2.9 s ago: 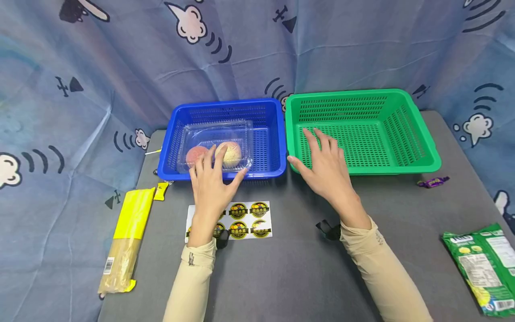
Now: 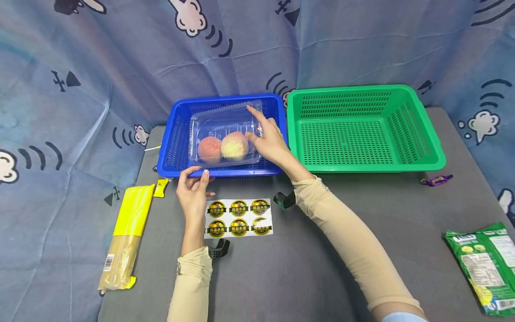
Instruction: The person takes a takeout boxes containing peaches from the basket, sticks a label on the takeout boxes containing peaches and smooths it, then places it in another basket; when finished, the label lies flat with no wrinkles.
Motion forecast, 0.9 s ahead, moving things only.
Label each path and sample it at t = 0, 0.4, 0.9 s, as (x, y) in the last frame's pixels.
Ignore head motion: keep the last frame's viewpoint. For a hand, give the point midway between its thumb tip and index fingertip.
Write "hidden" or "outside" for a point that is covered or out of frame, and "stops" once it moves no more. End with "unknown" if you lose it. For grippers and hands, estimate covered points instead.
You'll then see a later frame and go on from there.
clear plastic box of peaches: (226, 136) (239, 125) (272, 126)
right hand: (255, 120) (274, 110) (319, 106)

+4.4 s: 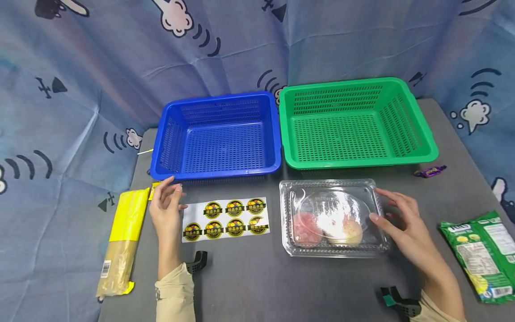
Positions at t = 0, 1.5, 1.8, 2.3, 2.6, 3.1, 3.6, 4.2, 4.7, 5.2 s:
white sheet of round labels: (226, 219) (236, 216) (244, 223) (258, 226) (259, 226) (257, 226) (242, 219) (238, 216) stops
round black and gold label: (212, 210) (228, 205) (252, 212) (275, 213) (274, 214) (277, 218) (308, 211) (329, 211) stops
left hand: (187, 182) (219, 209) (240, 211) (262, 212) (263, 211) (259, 210) (234, 206) (220, 205) stops
right hand: (382, 201) (313, 219) (301, 218) (297, 214) (297, 217) (301, 221) (328, 209) (344, 204) (343, 207) (342, 209)

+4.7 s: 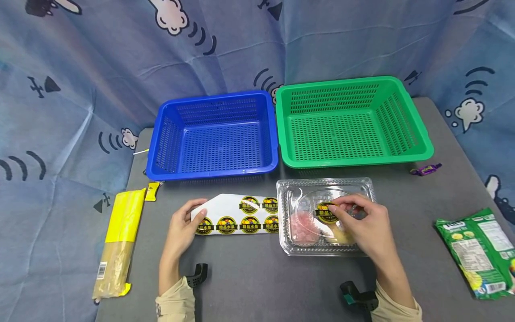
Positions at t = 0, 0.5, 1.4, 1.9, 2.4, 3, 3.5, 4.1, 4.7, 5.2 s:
left hand: (216, 206) (216, 205) (265, 205) (295, 212) (298, 213) stops

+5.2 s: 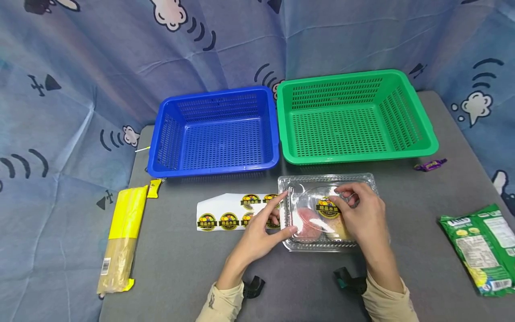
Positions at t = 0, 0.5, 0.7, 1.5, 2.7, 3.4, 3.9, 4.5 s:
right hand: (341, 194) (345, 195) (346, 197) (369, 183) (400, 154) stops

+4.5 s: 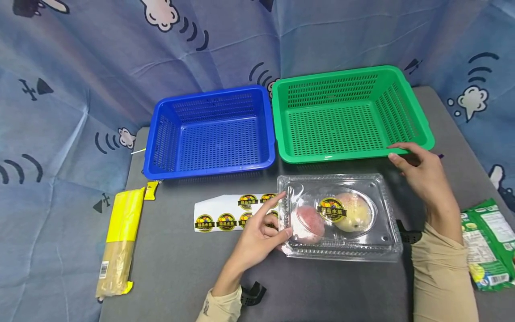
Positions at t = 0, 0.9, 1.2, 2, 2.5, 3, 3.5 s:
clear plastic box of peaches: (339, 216) (348, 168) (349, 149) (345, 122) (330, 117) (331, 122) (331, 122)
round black and gold label: (332, 210) (338, 163) (341, 144) (339, 115) (328, 108) (331, 114) (334, 114)
left hand: (296, 212) (297, 171) (301, 153) (304, 125) (303, 116) (309, 117) (314, 115)

